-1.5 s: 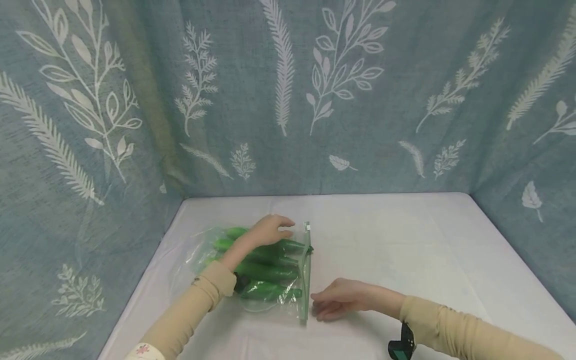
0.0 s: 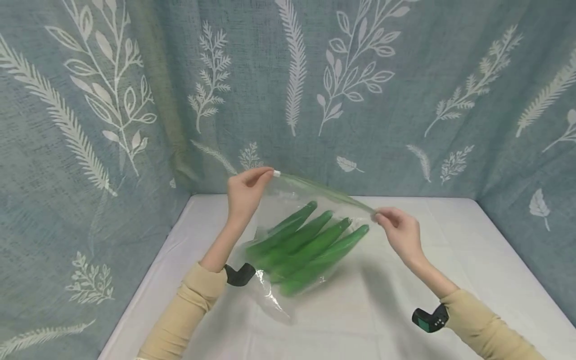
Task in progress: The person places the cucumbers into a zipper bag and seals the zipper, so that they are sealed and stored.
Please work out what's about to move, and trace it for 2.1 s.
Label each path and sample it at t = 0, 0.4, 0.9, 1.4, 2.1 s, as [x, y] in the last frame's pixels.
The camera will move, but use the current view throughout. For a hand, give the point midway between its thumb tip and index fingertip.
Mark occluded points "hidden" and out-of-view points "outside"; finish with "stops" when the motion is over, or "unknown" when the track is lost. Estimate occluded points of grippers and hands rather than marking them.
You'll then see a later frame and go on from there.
clear zipper bag of cucumbers: [303, 241] [313, 240] [313, 249] [314, 248] [306, 242]
left hand: [262, 171] [266, 168] [301, 180] [303, 183] [251, 163]
right hand: [361, 213] [383, 200] [319, 183] [305, 186] [364, 203]

